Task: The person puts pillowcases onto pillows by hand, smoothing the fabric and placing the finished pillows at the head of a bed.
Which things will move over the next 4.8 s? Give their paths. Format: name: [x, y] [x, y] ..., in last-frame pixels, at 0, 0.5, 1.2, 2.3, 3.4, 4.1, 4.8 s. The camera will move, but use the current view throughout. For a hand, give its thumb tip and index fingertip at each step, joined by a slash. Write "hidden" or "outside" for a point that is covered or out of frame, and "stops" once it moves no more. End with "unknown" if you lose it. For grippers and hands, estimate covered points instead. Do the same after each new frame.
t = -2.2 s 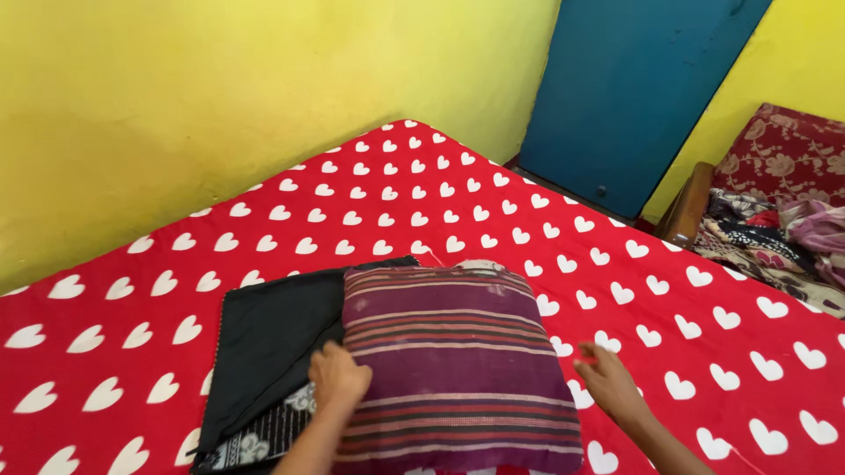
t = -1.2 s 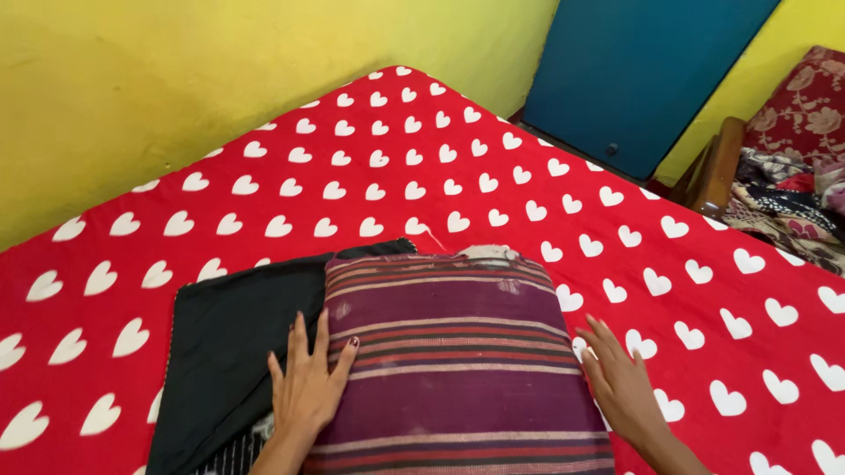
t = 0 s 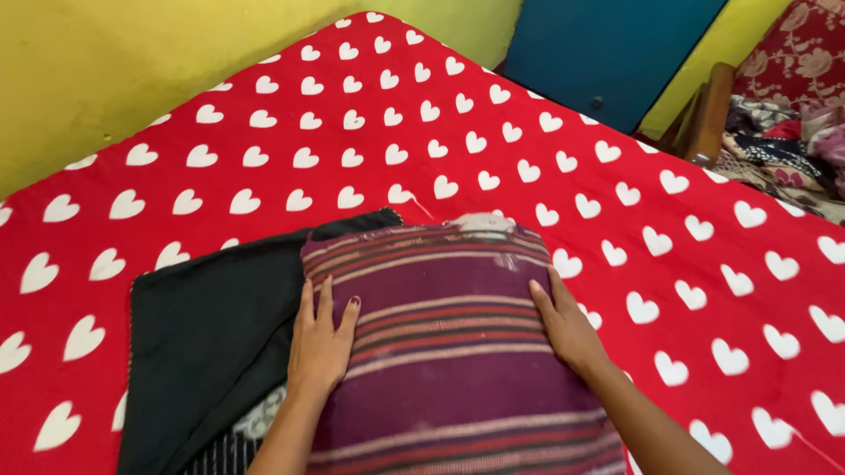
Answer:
left hand: [355, 306]/[325, 279] [382, 359]/[354, 314] [463, 385]/[452, 335] [429, 393]/[388, 333] outside/[284, 405] [388, 438]/[366, 376] [441, 382]/[432, 333]
right hand: [535, 287]/[553, 269] [587, 371]/[582, 321] [461, 391]/[462, 333] [454, 385]/[474, 315] [567, 451]/[583, 373] [533, 416]/[538, 360] [437, 386]/[437, 333]

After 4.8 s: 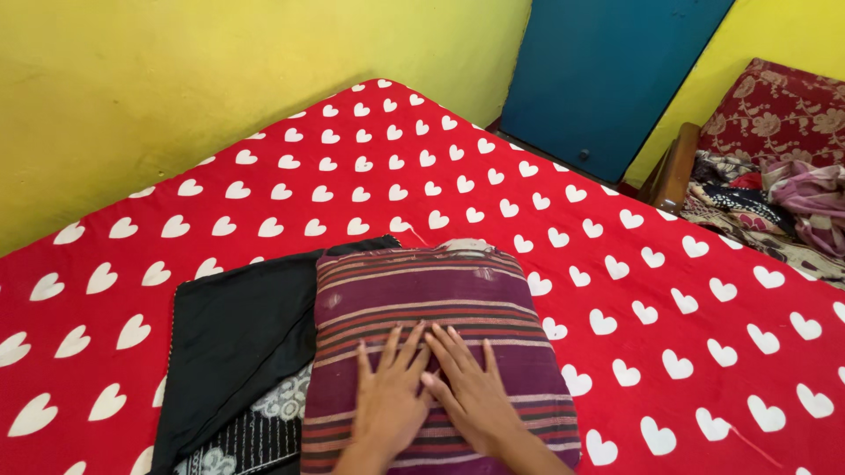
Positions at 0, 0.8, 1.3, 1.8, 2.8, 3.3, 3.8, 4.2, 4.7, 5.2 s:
left hand: [433, 380]/[425, 338] [443, 362]/[442, 326] [340, 370]/[314, 332] [423, 366]/[419, 326] [378, 297]/[359, 272] [346, 342]/[331, 317] [462, 356]/[461, 323] [368, 377]/[347, 340] [472, 413]/[451, 355] [318, 355]/[267, 344]
right hand: [429, 379]/[429, 336] [432, 354]/[435, 315] [559, 362]/[578, 332] [466, 352]/[465, 316] [453, 283]/[460, 260] [532, 328]/[539, 308] [463, 343]/[459, 311] [546, 365]/[550, 336] [475, 393]/[474, 353] [568, 347]/[573, 339]

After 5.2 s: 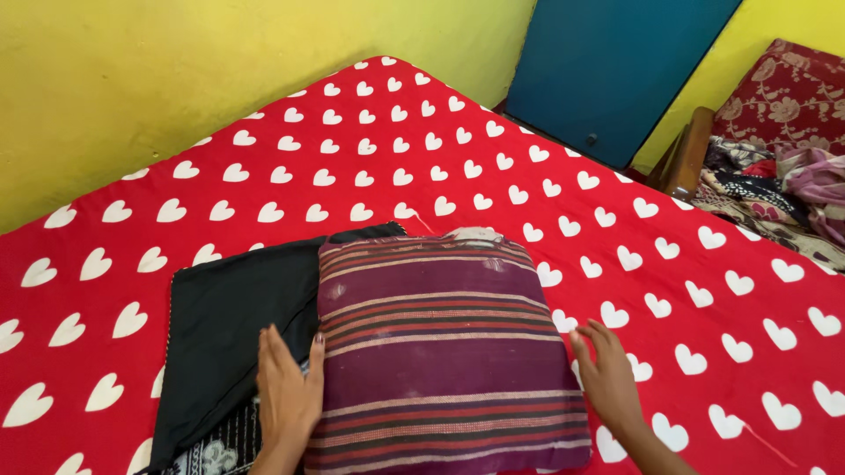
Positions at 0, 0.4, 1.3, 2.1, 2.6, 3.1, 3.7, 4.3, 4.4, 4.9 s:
purple striped pillow: [441, 348] [452, 349] [457, 308] [449, 332] stops
left hand: [317, 337]/[265, 325] [364, 305]/[341, 313] [285, 278]/[348, 296] [440, 381]/[422, 327] [352, 360]/[321, 324] [416, 410]/[402, 352] [483, 450]/[468, 369] [352, 410]/[326, 352] [375, 391]/[351, 336] [389, 380]/[370, 326]
right hand: [574, 334]/[579, 326] [535, 301]/[538, 316] [597, 302]/[576, 292] [470, 373]/[476, 325] [569, 342]/[593, 316] [503, 386]/[513, 341] [465, 426]/[489, 342] [603, 387]/[637, 340] [577, 357]/[605, 318] [501, 375]/[505, 325]

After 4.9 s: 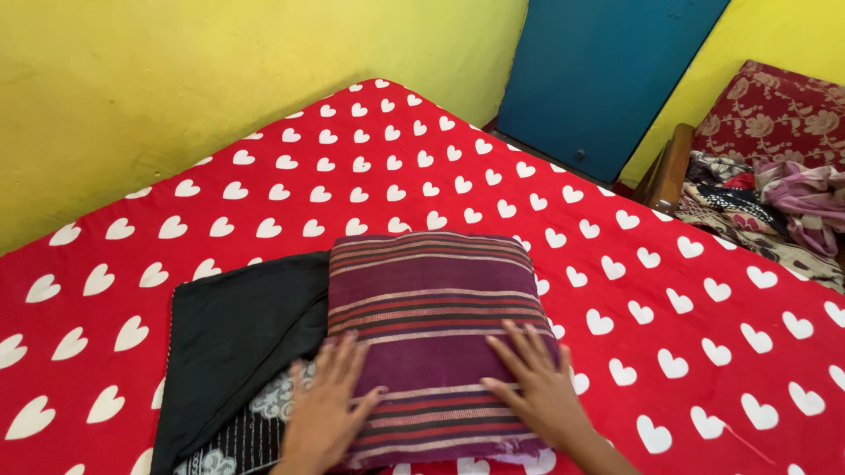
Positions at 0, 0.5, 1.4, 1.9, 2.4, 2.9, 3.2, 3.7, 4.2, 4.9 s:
left hand: [381, 391]/[361, 338] [441, 325]/[439, 287] [429, 278]/[411, 239] [423, 266]/[407, 246] [363, 277]/[333, 262] [361, 299]/[340, 276] [428, 319]/[424, 289] [389, 339]/[355, 305] [387, 369]/[353, 328] [362, 407]/[345, 359]
right hand: [490, 383]/[493, 335] [442, 324]/[437, 288] [467, 280]/[468, 253] [444, 264]/[447, 242] [516, 276]/[523, 263] [501, 297]/[509, 282] [436, 317]/[435, 287] [525, 349]/[531, 320] [517, 363]/[535, 324] [569, 370]/[581, 358]

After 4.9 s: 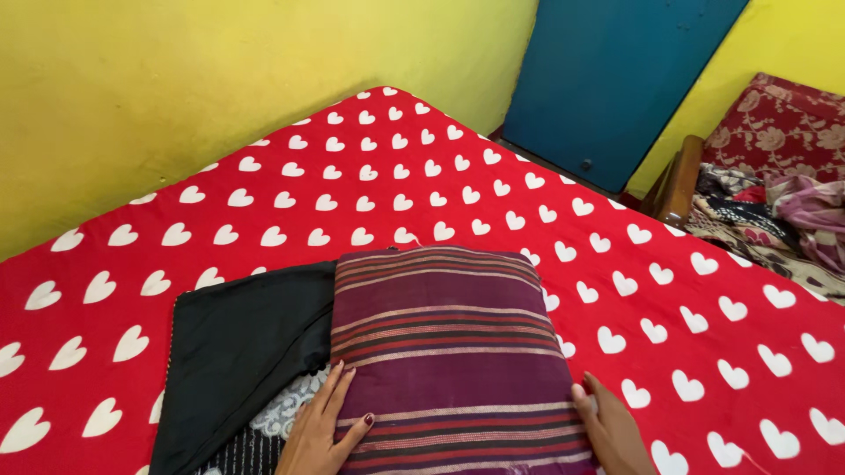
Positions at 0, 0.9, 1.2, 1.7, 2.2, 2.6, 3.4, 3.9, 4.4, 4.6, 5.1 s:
purple striped pillow: [449, 362] [398, 388] [380, 444] [361, 425] [349, 447] [336, 446] [350, 457] [379, 426] [376, 427] [375, 433] [365, 456]
black patterned pillowcase: [253, 369] [253, 369] [253, 369] [253, 369] [272, 347] [279, 341] [261, 351] [250, 347] [218, 361] [247, 358] [254, 362]
left hand: [366, 419]/[350, 369] [310, 421]/[247, 377] outside/[246, 434] [234, 424]/[198, 403] [241, 395]/[217, 377] [296, 372]/[268, 349] [385, 365]/[394, 345] [303, 372]/[294, 359] [360, 328]/[345, 308] [382, 350]/[380, 333] [362, 398]/[370, 372]
right hand: [576, 383]/[588, 371] [489, 344]/[505, 349] [452, 379]/[472, 379] [461, 372]/[473, 375] [426, 392]/[467, 368] [393, 415]/[417, 365] [393, 384]/[423, 338] [451, 352]/[470, 321] [432, 355]/[461, 323] [414, 361]/[452, 323] [406, 378]/[418, 372]

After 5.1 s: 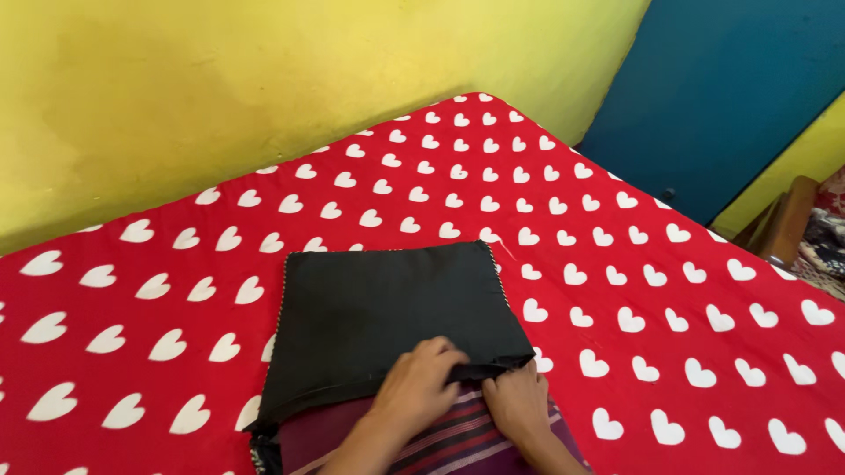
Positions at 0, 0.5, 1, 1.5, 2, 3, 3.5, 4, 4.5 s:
purple striped pillow: [442, 442] [435, 447] [442, 449] [430, 446] [434, 429] [441, 452] [440, 429] [422, 409] [409, 401]
black patterned pillowcase: [389, 323] [392, 320] [393, 325] [394, 318] [384, 311] [392, 333] [399, 322] [397, 308] [390, 301]
left hand: [455, 383]/[464, 361] [295, 420]/[292, 397] [262, 467]/[271, 452] [291, 430]/[297, 414] [391, 364]/[398, 345] [439, 417]/[447, 397] [285, 427]/[292, 388] [271, 465]/[280, 421] [309, 387]/[310, 359]
right hand: [487, 378]/[498, 375] outside/[339, 428] [328, 467]/[334, 449] [371, 434]/[374, 382] [501, 409]/[537, 385] [491, 398]/[516, 369] outside outside/[336, 436] [435, 412]/[447, 358]

